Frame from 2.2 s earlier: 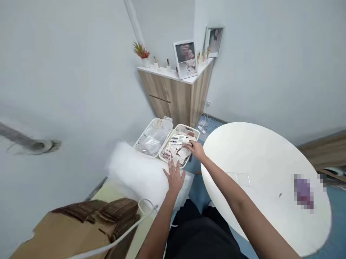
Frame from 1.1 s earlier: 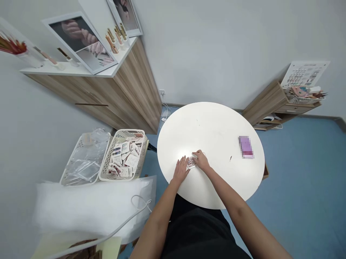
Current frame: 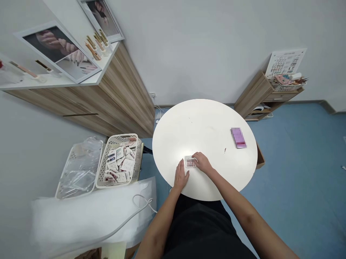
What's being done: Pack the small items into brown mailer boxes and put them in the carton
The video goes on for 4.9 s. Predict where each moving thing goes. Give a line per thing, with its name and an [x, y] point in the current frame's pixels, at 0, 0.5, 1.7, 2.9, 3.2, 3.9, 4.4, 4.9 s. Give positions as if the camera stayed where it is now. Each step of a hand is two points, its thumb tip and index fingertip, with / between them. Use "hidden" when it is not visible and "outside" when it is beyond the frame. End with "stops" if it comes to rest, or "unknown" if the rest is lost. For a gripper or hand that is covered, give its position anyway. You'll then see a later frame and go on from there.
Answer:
white card of press-on nails: [190, 163] [191, 163] [194, 140] [195, 144] [195, 144] [195, 144] [195, 144] hidden
small clear plastic case: [190, 162] [191, 162] [194, 140] stops
white foam wrapping sheet: [93, 217] [93, 217] [93, 217] [93, 217] [93, 217] [83, 235] [162, 190] [193, 161]
left hand: [187, 170]/[183, 159] [188, 175]/[189, 164] [194, 178]/[183, 159] [123, 242]/[117, 232] [117, 243]/[121, 233] [106, 242]/[111, 232] [179, 180]/[183, 182] [204, 173]/[199, 163]
right hand: [195, 159]/[191, 158] [195, 171]/[189, 164] [195, 145]/[194, 136] [129, 229]/[120, 224] [131, 232]/[122, 225] [124, 218]/[111, 217] [183, 195]/[180, 179] [207, 159]/[203, 160]

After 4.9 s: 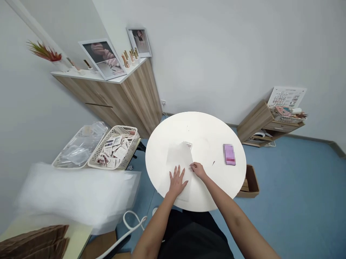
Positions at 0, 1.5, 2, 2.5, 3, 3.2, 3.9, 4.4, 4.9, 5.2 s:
small clear plastic case: [188, 146] [176, 166] [176, 170] [175, 170] [178, 169] [179, 168] hidden hidden hidden hidden
left hand: [187, 179]/[185, 168] [170, 186]/[171, 178] [169, 186]/[171, 187] [167, 167]/[169, 167] [171, 176]/[177, 166] [171, 174]/[176, 165] [172, 169]/[176, 166] [171, 171]/[176, 160] [171, 168]/[176, 161] [173, 172]/[176, 168]
right hand: [193, 166]/[189, 166] [180, 171]/[177, 161] [177, 179]/[177, 168] [184, 167]/[184, 168] [184, 163]/[184, 164] [185, 163]/[183, 158] [181, 168]/[179, 168] [179, 162]/[177, 157] [181, 165]/[176, 161] [182, 168]/[181, 169]

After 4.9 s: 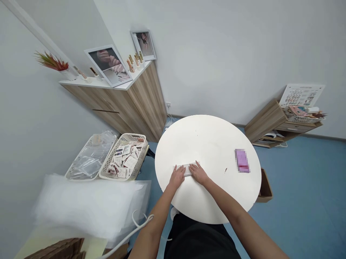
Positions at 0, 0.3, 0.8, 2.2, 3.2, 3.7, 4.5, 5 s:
white foam wrapping sheet: [186, 170] [188, 176] [183, 169] [182, 168] [188, 166] [191, 157] [192, 159] [193, 160]
left hand: [182, 176]/[187, 168] [185, 181]/[188, 176] [185, 178]/[189, 168] unknown
right hand: [192, 173]/[187, 168] [194, 177]/[193, 177] [191, 164]/[189, 165] [187, 183]/[185, 171] [194, 179]/[188, 168] [192, 158]/[191, 155] [177, 160]/[175, 156] outside

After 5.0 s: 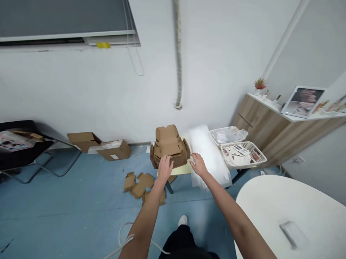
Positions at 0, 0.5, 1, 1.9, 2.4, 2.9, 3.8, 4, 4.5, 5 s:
brown cardboard mailer box: [169, 141] [165, 139] [164, 137] outside outside outside outside outside stops
left hand: [172, 161]/[173, 158] [160, 154]/[161, 159] [157, 138]/[160, 137] [306, 246]/[324, 256] outside outside outside outside outside outside
right hand: [191, 161]/[190, 155] [173, 154]/[171, 152] [176, 139]/[174, 140] outside outside outside outside outside outside outside

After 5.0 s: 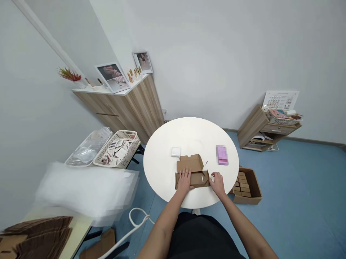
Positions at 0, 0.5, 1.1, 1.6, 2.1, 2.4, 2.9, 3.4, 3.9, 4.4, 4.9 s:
left hand: [194, 187]/[191, 168] [193, 188]/[193, 169] [194, 188]/[193, 170] [190, 189]/[192, 170] [190, 190]/[192, 171] [189, 190]/[192, 171] [191, 191]/[191, 170] [191, 191]/[192, 171] [193, 191]/[194, 171] [181, 184]/[180, 186] [182, 180]/[181, 180]
right hand: [211, 177]/[211, 175] [204, 175]/[204, 176] [205, 181]/[205, 184] [206, 179]/[205, 180] [205, 176]/[204, 182] [199, 179]/[203, 179] [202, 183]/[204, 181] unknown

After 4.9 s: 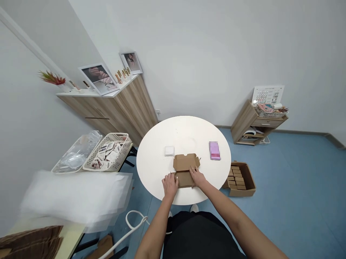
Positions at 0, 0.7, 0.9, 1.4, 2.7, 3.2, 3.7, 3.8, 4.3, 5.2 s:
white foam wrapping sheet: [169, 150] [169, 150] [169, 150] [169, 150] [169, 150] [168, 150] [167, 149] [171, 150] [185, 161] [184, 160]
brown cardboard mailer box: [185, 170] [185, 171] [184, 171] [187, 170] [186, 160] [185, 157] stops
left hand: [176, 178]/[175, 178] [170, 180]/[170, 178] [170, 180]/[173, 180] [180, 178]/[179, 176] [174, 173]/[175, 164] [166, 150]/[163, 150] [167, 149]/[165, 149] [170, 150]/[168, 150] [184, 161]/[183, 154] [178, 145]/[177, 142]
right hand: [193, 189]/[188, 168] [194, 189]/[188, 168] [193, 189]/[189, 168] [193, 189]/[189, 168] [186, 177]/[189, 159] [186, 173]/[187, 154] [185, 172]/[187, 153] [184, 171]/[187, 152] [197, 162]/[203, 154] [194, 145]/[194, 146]

